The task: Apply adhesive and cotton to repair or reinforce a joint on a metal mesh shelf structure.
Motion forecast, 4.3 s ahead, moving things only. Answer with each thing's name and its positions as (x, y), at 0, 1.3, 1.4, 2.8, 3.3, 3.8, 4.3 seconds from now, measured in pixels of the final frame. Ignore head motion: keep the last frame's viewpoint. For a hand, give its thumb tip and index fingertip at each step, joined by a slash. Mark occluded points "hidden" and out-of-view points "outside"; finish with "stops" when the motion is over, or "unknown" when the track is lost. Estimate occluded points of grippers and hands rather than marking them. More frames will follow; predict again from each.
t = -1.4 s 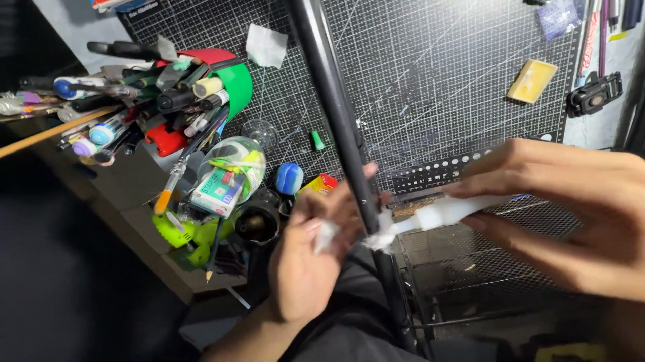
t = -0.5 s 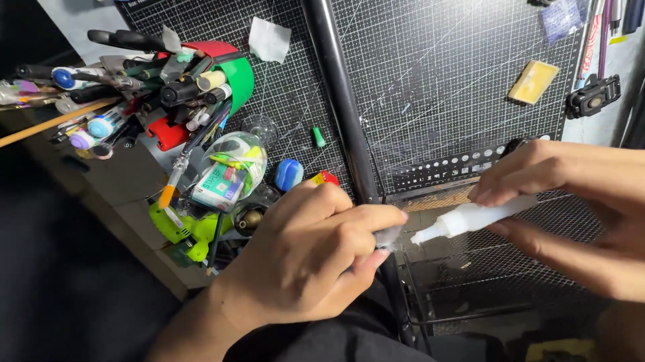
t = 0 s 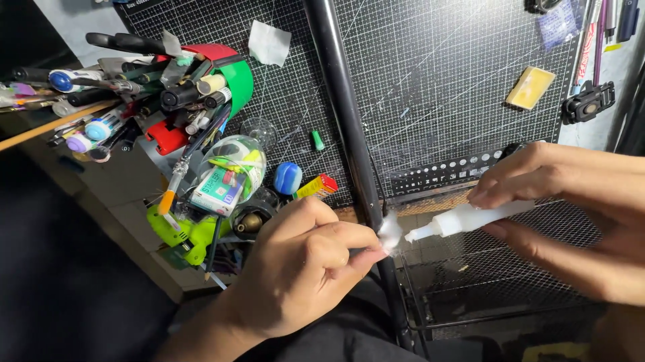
white glue bottle: (469, 218) (453, 219) (447, 220) (447, 226) (462, 232) (482, 221) (462, 261)
black metal mesh shelf: (482, 251) (480, 259) (479, 260) (527, 295) (527, 295) (517, 280) (502, 287)
small white cotton tuft: hidden (323, 256) (341, 249) hidden hidden hidden hidden
left hand: (383, 256)/(348, 255) (370, 263)/(347, 231) (375, 268)/(358, 227) (330, 250)/(309, 266) (352, 269)/(320, 290) (342, 242)/(343, 216) (333, 259)/(314, 245)
right hand: (499, 228)/(485, 204) (487, 234)/(476, 199) (483, 236)/(473, 202) (473, 251)/(465, 214) (480, 255)/(474, 222) (515, 246)/(508, 204) (484, 277)/(484, 248)

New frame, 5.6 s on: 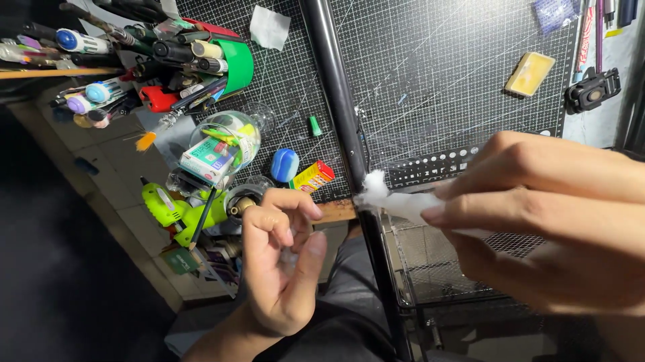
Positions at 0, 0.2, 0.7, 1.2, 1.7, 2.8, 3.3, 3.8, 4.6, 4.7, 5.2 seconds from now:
white glue bottle: (423, 208) (435, 227) (450, 207) (449, 190) (534, 152) outside outside outside outside outside hidden
black metal mesh shelf: (479, 246) (479, 246) (492, 255) (522, 255) (522, 290) (560, 318) outside outside outside outside outside
white cotton wad: (372, 189) (372, 189) (372, 189) (369, 195) (368, 186) (347, 217) outside outside outside outside outside
small white cotton tuft: (289, 257) (286, 257) (324, 265) hidden hidden hidden hidden hidden hidden hidden hidden
left hand: (318, 239)/(291, 241) (316, 238)/(289, 235) (368, 259)/(341, 231) (336, 238)/(322, 226) (395, 259)/(358, 251) (352, 247)/(339, 258) (308, 333)/(303, 339) (256, 361)/outside outside outside (311, 357)/(294, 352)
right hand: (436, 226)/(432, 203) (448, 250)/(452, 234) (467, 225)/(454, 194) (478, 210)/(466, 176) (523, 198)/(521, 152) outside outside outside outside outside unknown

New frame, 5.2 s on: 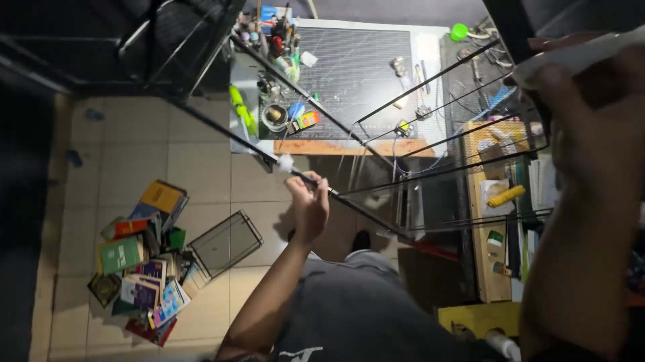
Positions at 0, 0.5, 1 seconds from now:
white glue bottle: (577, 58) (635, 79) (554, 52)
black metal mesh shelf: (413, 151) (480, 145) (456, 120)
white cotton wad: (285, 162) (382, 91) (385, 56)
left hand: (322, 180)/(308, 181) (390, 131)/(375, 122) (387, 108)/(374, 95)
right hand: (539, 77)/(551, 60) (603, 87)/(620, 73) (537, 52)/(545, 42)

